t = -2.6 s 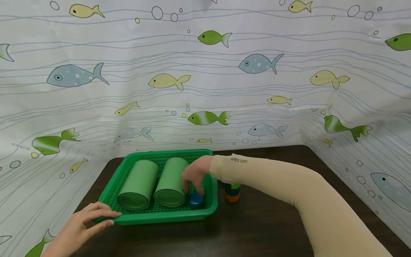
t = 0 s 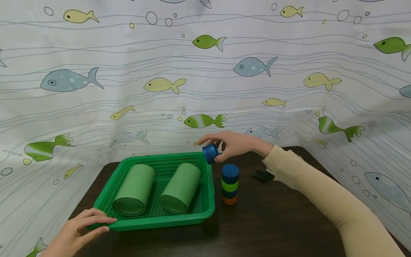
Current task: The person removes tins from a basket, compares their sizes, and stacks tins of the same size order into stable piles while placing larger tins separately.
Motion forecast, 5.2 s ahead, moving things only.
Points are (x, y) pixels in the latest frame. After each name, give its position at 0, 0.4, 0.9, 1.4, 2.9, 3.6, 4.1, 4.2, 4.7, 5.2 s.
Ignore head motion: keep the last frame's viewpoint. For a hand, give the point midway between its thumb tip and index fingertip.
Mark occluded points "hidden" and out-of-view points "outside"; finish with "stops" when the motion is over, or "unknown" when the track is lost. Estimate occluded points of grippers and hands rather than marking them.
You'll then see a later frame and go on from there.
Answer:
small blue tin: (211, 153) (220, 149) (228, 156) (230, 162) stops
right hand: (203, 152) (215, 148) (224, 156) (225, 163) (213, 156) (184, 168) (169, 183) (168, 185) (166, 200) (166, 205)

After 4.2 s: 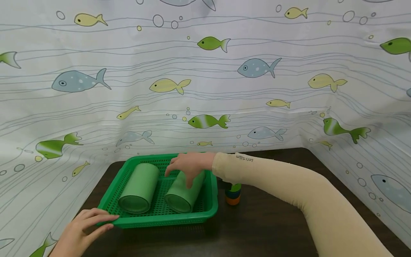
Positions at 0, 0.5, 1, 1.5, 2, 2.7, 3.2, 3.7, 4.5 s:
large green tin: (185, 188) (185, 188) (183, 189) (181, 189) (179, 184) (179, 155) (212, 124) (241, 129) (255, 137)
right hand: (172, 184) (170, 198) (170, 204) (170, 204) (163, 188) (171, 147) (209, 115) (240, 120) (255, 128)

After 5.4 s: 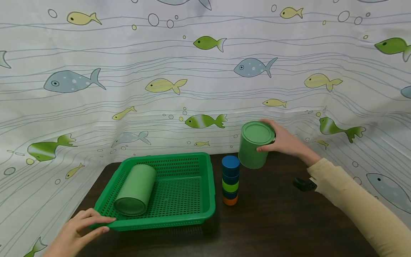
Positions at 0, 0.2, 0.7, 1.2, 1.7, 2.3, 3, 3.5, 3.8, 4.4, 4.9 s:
large green tin: (255, 144) (256, 147) (258, 154) (258, 165) (259, 171) (260, 178) stops
right hand: (256, 134) (256, 137) (258, 144) (258, 154) (259, 160) (261, 168) stops

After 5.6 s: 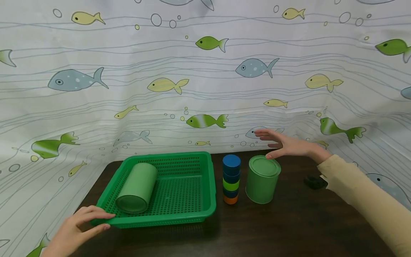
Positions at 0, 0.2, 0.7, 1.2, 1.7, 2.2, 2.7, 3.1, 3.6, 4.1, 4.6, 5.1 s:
right hand: (258, 144) (247, 135) (204, 130) (157, 145) (130, 166) (120, 183) (122, 200) (124, 205) (131, 204) stops

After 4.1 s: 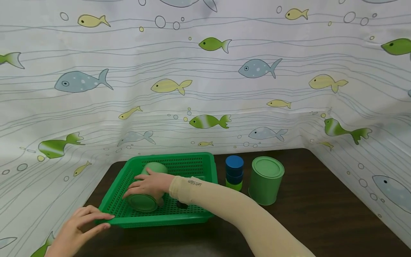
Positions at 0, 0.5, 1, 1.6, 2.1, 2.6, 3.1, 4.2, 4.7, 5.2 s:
large green tin: (148, 187) (148, 187) (148, 188) (148, 184) (141, 180) (142, 158) (156, 137) (258, 108) (285, 114) (302, 128)
right hand: (136, 205) (138, 204) (135, 203) (134, 194) (130, 182) (132, 155) (152, 125) (259, 92) (289, 100) (305, 116)

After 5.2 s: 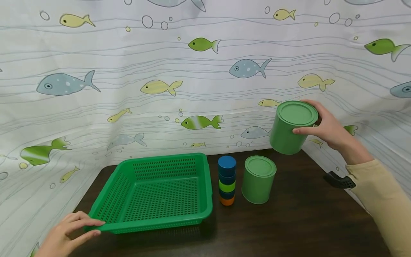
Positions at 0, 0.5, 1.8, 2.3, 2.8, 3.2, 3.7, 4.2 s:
large green tin: (292, 127) (295, 145) (289, 169) (288, 173) stops
right hand: (295, 115) (300, 133) (292, 158) (291, 162) (292, 164) stops

